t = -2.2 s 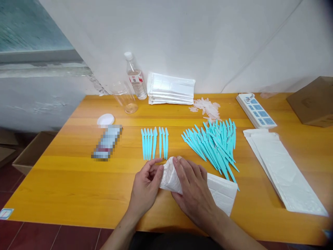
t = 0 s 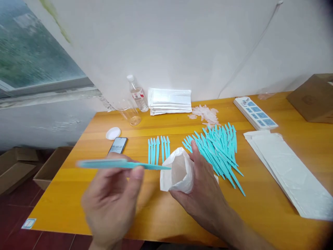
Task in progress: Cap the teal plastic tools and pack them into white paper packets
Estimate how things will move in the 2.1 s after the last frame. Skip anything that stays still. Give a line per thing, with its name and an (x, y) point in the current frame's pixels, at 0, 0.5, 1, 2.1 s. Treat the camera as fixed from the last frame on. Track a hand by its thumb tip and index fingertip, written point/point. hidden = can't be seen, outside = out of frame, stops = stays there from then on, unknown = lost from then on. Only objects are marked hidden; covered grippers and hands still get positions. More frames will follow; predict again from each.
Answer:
teal plastic tool: (149, 152) (149, 154) (105, 150) hidden
left hand: (137, 169)/(133, 169) (149, 149)/(146, 153) (119, 153)/(116, 153) unknown

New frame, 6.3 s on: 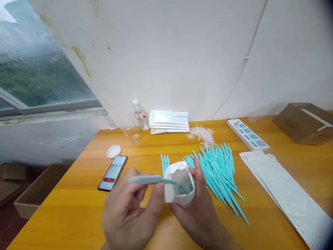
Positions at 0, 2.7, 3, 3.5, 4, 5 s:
white paper packet: (180, 185) (193, 189) (192, 187) (193, 186) (186, 184) (170, 117)
teal plastic tool: (165, 165) (202, 186) hidden hidden hidden hidden
teal plastic tool: (168, 162) (168, 162) (168, 162) (168, 171) (194, 186) hidden
left hand: (164, 195)/(163, 188) (163, 162)/(159, 168) (165, 170)/(163, 174) (166, 168)/(165, 171) (174, 195)/(168, 174) (167, 118)/(165, 111)
right hand: (174, 194)/(194, 160) (186, 197)/(209, 162) (187, 197)/(211, 161) (187, 197)/(213, 163) (180, 195)/(206, 160) (181, 121)/(176, 114)

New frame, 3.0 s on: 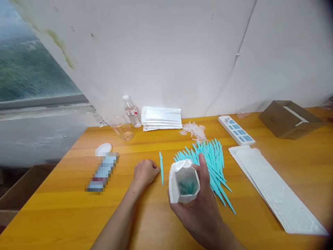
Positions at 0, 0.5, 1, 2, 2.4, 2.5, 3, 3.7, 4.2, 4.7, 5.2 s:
white paper packet: (184, 183) (185, 182) (178, 181) (164, 114) stops
teal plastic tool: (162, 167) (158, 169) (182, 185) hidden hidden hidden hidden hidden hidden hidden hidden
teal plastic tool: hidden hidden hidden hidden hidden hidden hidden (188, 168) (191, 174) (191, 176) (175, 176)
left hand: (158, 168)/(155, 172) (159, 165)/(158, 169) (163, 194)/(157, 173) (160, 115)/(158, 109) (161, 117)/(160, 114) (161, 116)/(160, 113) (167, 118)/(165, 113) (162, 157)/(163, 157) (182, 136)/(183, 135) (176, 140)/(177, 139) (154, 172)/(153, 171)
right hand: (179, 194)/(202, 158) (178, 194)/(204, 159) (172, 192)/(197, 157) (174, 119)/(169, 112) (173, 125)/(169, 113) (174, 123)/(170, 112) (206, 131)/(202, 122) (190, 171)/(191, 176) (196, 174)/(196, 180) (192, 178)/(193, 184) (178, 178)/(179, 184)

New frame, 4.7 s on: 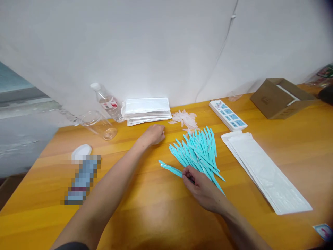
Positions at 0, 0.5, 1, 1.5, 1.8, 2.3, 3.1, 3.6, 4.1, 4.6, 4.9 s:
teal plastic tool: (181, 174) (161, 177) (161, 179) (162, 179) (158, 181) (131, 178) stops
teal plastic tool: (175, 169) (175, 169) (175, 169) (175, 169) (175, 169) (174, 168) (180, 172) (175, 171) (172, 176) (170, 179) (169, 180)
small translucent cap: hidden (144, 172) (145, 174) (145, 176) (150, 177) (135, 162) hidden hidden (134, 158) stops
small translucent cap: hidden hidden hidden hidden hidden hidden hidden hidden (149, 170) (149, 178) (148, 179)
left hand: (163, 133)/(165, 131) (139, 174)/(140, 172) (140, 176)/(141, 173) (141, 177)/(141, 175) (146, 177)/(147, 173) (136, 155)/(136, 155) (165, 133)/(166, 132) (155, 153)/(155, 154) (146, 168)/(144, 167) (148, 177)/(145, 178) (147, 178)/(145, 179)
right hand: (183, 175)/(184, 182) (167, 177)/(169, 184) (168, 179)/(170, 185) (170, 179)/(171, 184) (165, 182)/(166, 189) (177, 170)/(175, 173) (180, 172)/(178, 178) (174, 174)/(179, 185) (171, 178)/(180, 186) (170, 182)/(178, 191) (170, 183)/(176, 192)

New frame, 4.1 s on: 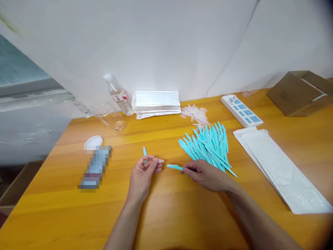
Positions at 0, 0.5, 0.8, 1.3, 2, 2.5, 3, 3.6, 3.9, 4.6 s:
teal plastic tool: (182, 169) (179, 172) (180, 173) (163, 168) (150, 158) (147, 166) stops
teal plastic tool: hidden hidden hidden hidden (224, 161) (226, 161) (200, 163) (180, 168) stops
small translucent cap: (161, 161) (161, 168) (160, 168) (154, 155) (148, 149) hidden hidden (147, 149) stops
small translucent cap: hidden hidden hidden hidden hidden hidden (180, 127) (153, 166) (156, 168) (156, 171)
left hand: (157, 159)/(154, 158) (159, 168)/(156, 169) (158, 168)/(155, 169) (158, 159)/(156, 157) (155, 155)/(154, 153) (188, 122)/(190, 122) (179, 129)/(180, 130) (146, 169)/(150, 165) (152, 172)/(154, 167) (152, 175)/(153, 172)
right hand: (183, 169)/(192, 178) (182, 173)/(189, 183) (182, 174)/(187, 184) (166, 172)/(170, 185) (220, 160)/(220, 157) (224, 160)/(218, 161) (205, 164)/(199, 165) (183, 167)/(185, 179) (182, 167)/(186, 178) (182, 169)/(187, 181)

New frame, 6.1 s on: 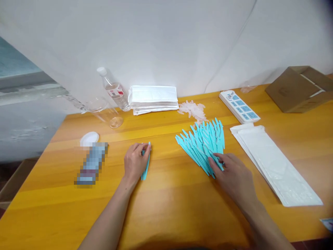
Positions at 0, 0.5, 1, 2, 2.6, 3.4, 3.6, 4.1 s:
teal plastic tool: (216, 160) (217, 154) (217, 151) (174, 163) (176, 163) (178, 168) stops
small translucent cap: hidden hidden hidden (153, 158) (162, 174) (156, 169) (155, 166) (150, 169)
left hand: (151, 147)/(151, 145) (169, 131)/(169, 131) (191, 115)/(188, 117) (150, 160)/(152, 156) (160, 178)/(164, 178) (155, 174)/(157, 163) (153, 171)/(154, 161) (151, 171)/(152, 167)
right hand: (211, 159)/(213, 155) (217, 155)/(216, 157) (217, 153)/(213, 149) (171, 166)/(177, 173) (174, 165)/(176, 168) (177, 170)/(185, 177) (177, 172)/(187, 178) (178, 173)/(190, 177)

